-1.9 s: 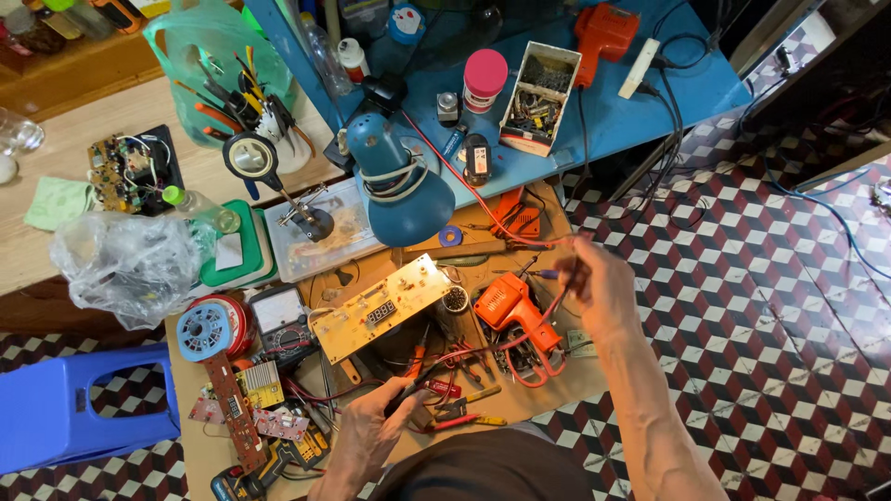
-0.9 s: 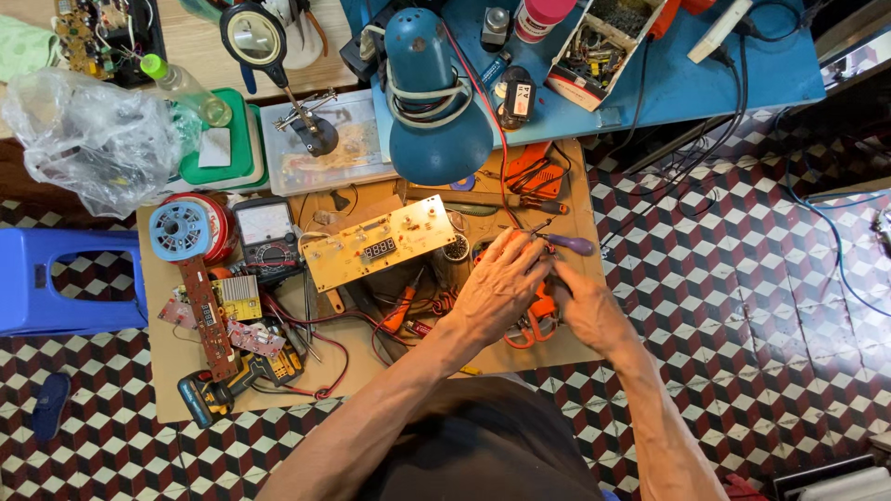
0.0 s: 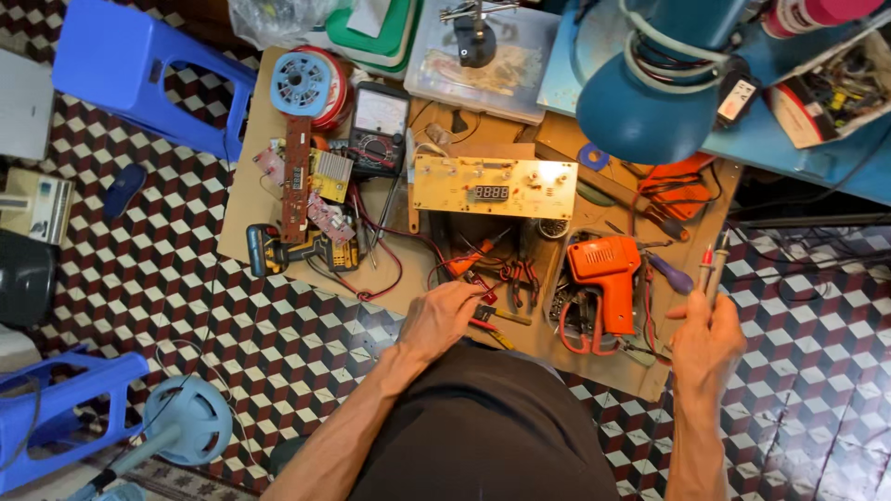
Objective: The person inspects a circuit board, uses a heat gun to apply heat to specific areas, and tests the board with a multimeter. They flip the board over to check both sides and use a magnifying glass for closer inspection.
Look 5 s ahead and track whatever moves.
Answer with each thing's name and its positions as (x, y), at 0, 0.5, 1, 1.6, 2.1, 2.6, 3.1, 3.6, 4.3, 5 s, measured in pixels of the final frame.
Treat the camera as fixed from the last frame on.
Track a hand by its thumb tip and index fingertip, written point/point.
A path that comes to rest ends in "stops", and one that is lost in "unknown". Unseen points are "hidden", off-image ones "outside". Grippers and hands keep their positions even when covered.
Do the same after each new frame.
gray test probe with red lead: (704, 273) (550, 267) (517, 275) (470, 287) (443, 270) (407, 248) (513, 311) (746, 364) hidden hidden
gray test probe with black lead: (717, 271) (548, 262) (518, 271) (476, 283) (587, 266) (579, 282) (579, 283) (796, 341) hidden hidden
left hand: (476, 302)/(480, 286) (495, 289)/(495, 266) (484, 301)/(490, 284) (473, 286)/(466, 250) (464, 244)/(461, 226) (432, 223)/(422, 208) (540, 292)/(547, 268) (502, 310)/(515, 290) (465, 266)/(445, 267) (485, 338)/(482, 334)
right hand: (690, 297)/(679, 304) (572, 306)/(576, 284) unknown

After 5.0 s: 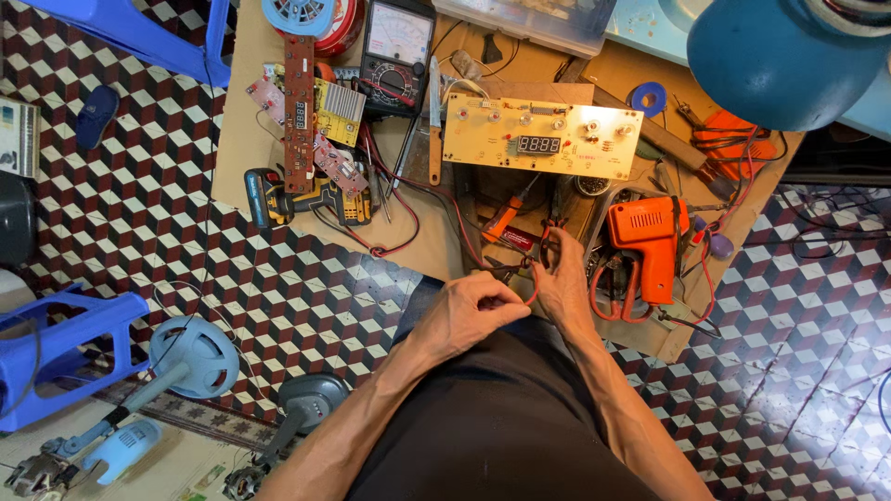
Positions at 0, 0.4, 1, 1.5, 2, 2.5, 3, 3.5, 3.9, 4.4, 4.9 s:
red multimeter probe: hidden hidden hidden (573, 261) (486, 223) (450, 246) (420, 214) (362, 155) (388, 131) (427, 103) (433, 104)
black multimeter probe: hidden hidden hidden hidden (518, 218) (469, 201) (552, 207) (597, 210) (543, 221) (536, 137) (536, 144)
left hand: (521, 310)/(514, 304) (428, 265)/(424, 267) (482, 330)/(478, 315) (370, 300)/(347, 315) (486, 262)/(510, 229) (467, 232)/(481, 197) (464, 197)/(468, 160) (395, 139)/(417, 141) (422, 122)/(435, 117) (458, 102)/(462, 97) (463, 105)/(465, 102)
right hand: (534, 259)/(545, 238) (491, 299)/(476, 296) (523, 260)/(474, 261) (574, 245)/(540, 239) (482, 281)/(494, 269) (507, 235)/(510, 210) (532, 195)/(539, 173) (575, 187)/(580, 171) (521, 199)/(530, 184) (509, 117)/(513, 110) (505, 125)/(508, 121)

